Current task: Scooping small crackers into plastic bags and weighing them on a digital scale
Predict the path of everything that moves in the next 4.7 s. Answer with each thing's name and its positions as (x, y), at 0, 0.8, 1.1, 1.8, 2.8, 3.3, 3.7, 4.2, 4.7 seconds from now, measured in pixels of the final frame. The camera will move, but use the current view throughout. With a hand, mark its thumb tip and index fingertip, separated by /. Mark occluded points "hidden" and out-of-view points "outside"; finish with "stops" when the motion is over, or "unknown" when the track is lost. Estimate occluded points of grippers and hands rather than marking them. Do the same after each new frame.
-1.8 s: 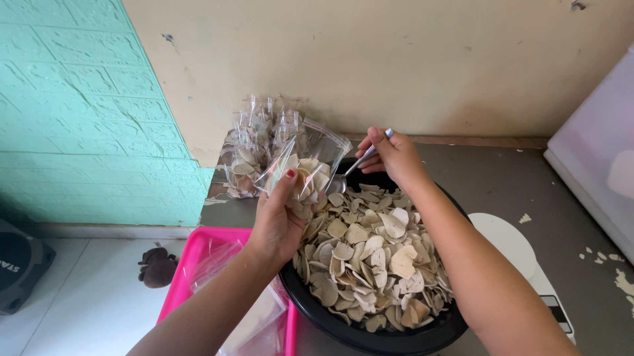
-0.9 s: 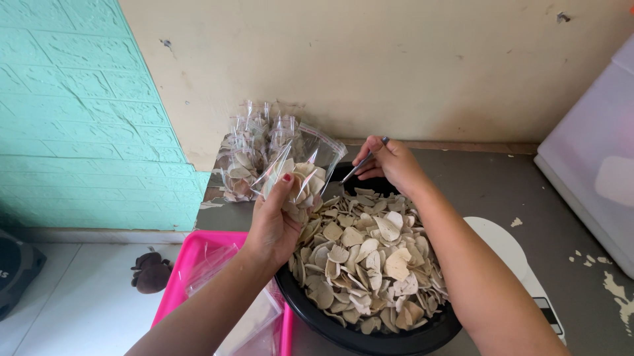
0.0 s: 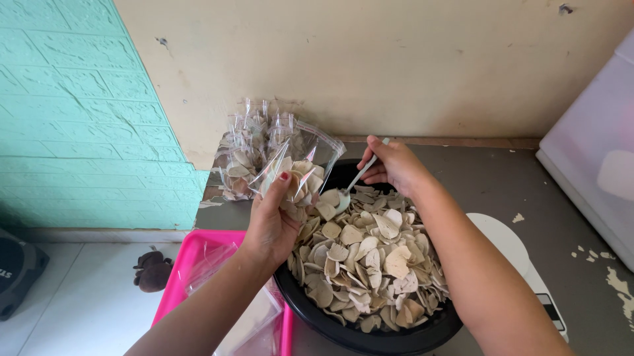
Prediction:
metal spoon: (360, 175) (358, 161) (355, 161) (349, 175) (361, 179) (362, 180) (363, 168) (358, 165) (348, 174)
right hand: (369, 137)/(362, 159) (380, 123)/(368, 140) (364, 135)/(357, 148) (363, 138)/(353, 162) (370, 139)/(363, 162) (370, 140)/(364, 161) (384, 128)/(371, 148) (373, 129)/(362, 148) (361, 139)/(353, 160)

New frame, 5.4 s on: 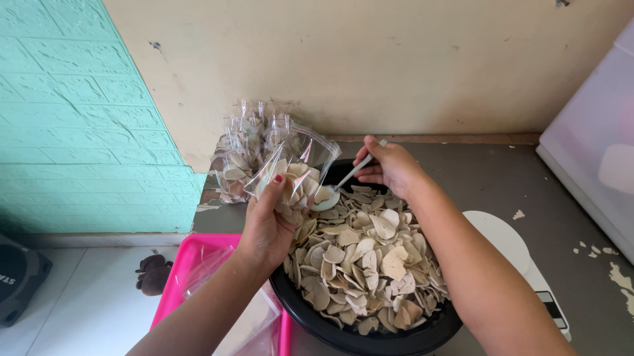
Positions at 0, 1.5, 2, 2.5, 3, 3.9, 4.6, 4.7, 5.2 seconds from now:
metal spoon: (350, 175) (351, 175) (351, 178) (344, 181) (347, 171) (380, 82) (411, 179) (411, 177) (413, 166)
clear plastic bag of crackers: (296, 174) (295, 174) (295, 174) (295, 173) (295, 173) (296, 173) (295, 175) (293, 177) (353, 193)
left hand: (279, 176)/(282, 180) (279, 178)/(281, 182) (279, 179)/(281, 184) (278, 177)/(282, 182) (278, 176)/(283, 179) (277, 177)/(292, 170) (276, 177)/(286, 175) (275, 173)/(287, 173) (286, 182)/(307, 170)
right hand: (367, 137)/(356, 156) (358, 134)/(353, 157) (358, 143)/(352, 163) (351, 149)/(346, 166) (365, 137)/(356, 155) (417, 21)/(402, 49) (355, 84)/(344, 99) (313, 162)/(305, 152) (386, 186)/(390, 178)

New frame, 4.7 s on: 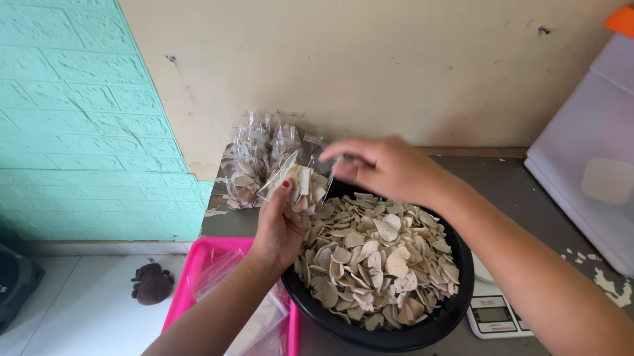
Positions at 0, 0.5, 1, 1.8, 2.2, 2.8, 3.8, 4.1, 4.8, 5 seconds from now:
metal spoon: (417, 182) (418, 172) (541, 195) (546, 279) (591, 287) (579, 290) hidden hidden (392, 207) (369, 212)
clear plastic bag of crackers: (303, 183) (362, 196) (510, 215) (494, 245) (494, 245) (494, 245) (512, 236) (523, 221) (310, 179) (285, 186)
left hand: (289, 179)/(299, 179) (300, 187)/(317, 177) (301, 193)/(313, 182) (293, 189)/(307, 182) (290, 188)/(306, 183) (295, 189)/(307, 185) (296, 191)/(311, 183) (307, 192)/(315, 188) (306, 200)/(299, 147) (287, 207)/(283, 168)
right hand: (329, 168)/(321, 159) (394, 189)/(397, 183) (527, 202)/(535, 205) (524, 272)/(520, 262) (572, 276)/(565, 270) (561, 278)/(552, 278) (537, 249)/(537, 244) (548, 211)/(543, 216) (330, 153)/(324, 150) (314, 164)/(304, 151)

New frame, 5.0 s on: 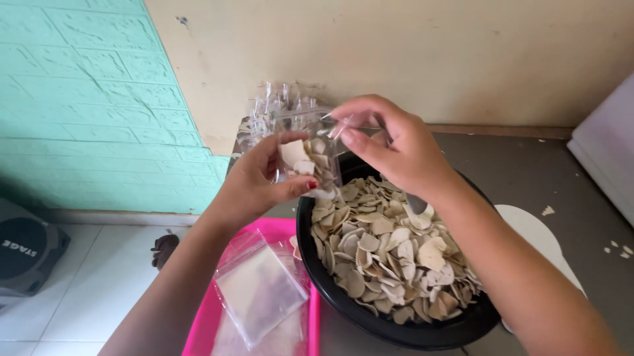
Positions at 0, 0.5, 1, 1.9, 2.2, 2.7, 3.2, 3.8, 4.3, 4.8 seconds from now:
metal spoon: (410, 195) (368, 147) hidden hidden hidden hidden hidden hidden hidden hidden
clear plastic bag of crackers: (309, 159) (242, 164) (254, 170) stops
left hand: (313, 184)/(308, 138) (254, 179)/(232, 160) (265, 183)/(247, 162) (258, 182)/(236, 158) (258, 181)/(237, 157) (267, 188)/(239, 157) (261, 186)/(233, 166) (266, 190)/(237, 161) (265, 185)/(234, 163) (269, 189)/(236, 166)
right hand: (346, 136)/(335, 119) (351, 147)/(342, 128) (354, 148)/(343, 133) (356, 147)/(347, 132) stops

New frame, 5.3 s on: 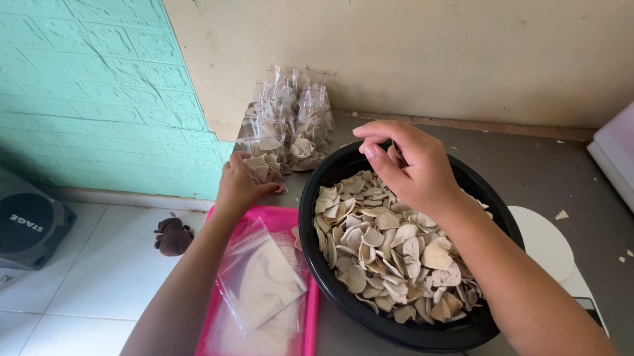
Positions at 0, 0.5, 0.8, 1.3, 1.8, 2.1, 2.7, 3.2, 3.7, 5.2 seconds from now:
clear plastic bag of crackers: (262, 163) (262, 163) (262, 164) (265, 164) (264, 166) (263, 167) (269, 166) (265, 163) (265, 164) (299, 162)
left hand: (278, 187)/(247, 158) (274, 187)/(246, 153) (277, 188)/(245, 147) (277, 191)/(246, 148) (280, 190)/(242, 142) (278, 197)/(238, 145) (281, 193)/(252, 163) (275, 186)/(248, 159) (281, 191)/(249, 157) (312, 185)/(285, 159)

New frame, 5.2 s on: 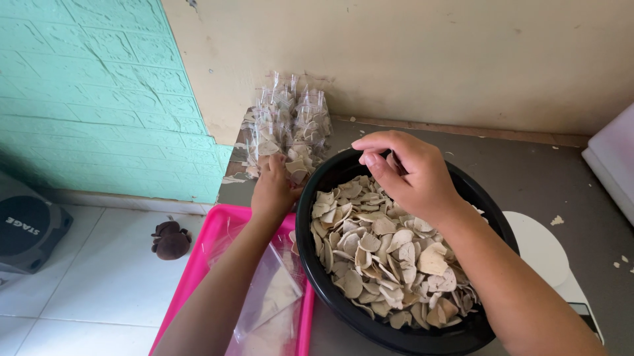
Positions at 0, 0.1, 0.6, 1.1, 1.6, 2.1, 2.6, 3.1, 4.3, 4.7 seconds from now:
metal spoon: (396, 162) (397, 162) (396, 164) (387, 171) (378, 178) (381, 176) (381, 176) (383, 176) hidden hidden
empty clear plastic bag: hidden hidden hidden hidden hidden (246, 278) (245, 278) (251, 258) (319, 202) (346, 187)
left hand: (310, 189)/(283, 163) (308, 191)/(281, 163) (261, 216)/(255, 201) (236, 254)/(229, 222) (229, 242)/(232, 228) (234, 252)/(244, 225) (231, 244)/(237, 220) (218, 226)/(230, 206) (316, 192)/(320, 159) (353, 172)/(351, 144)
right hand: (370, 155)/(359, 146) (371, 154)/(359, 146) (369, 157)/(358, 146) (361, 162)/(349, 154) (357, 170)/(344, 165) (358, 167)/(345, 162) (360, 166)/(347, 162) (361, 167)/(350, 164) (373, 158)/(355, 156) (365, 170)/(363, 165)

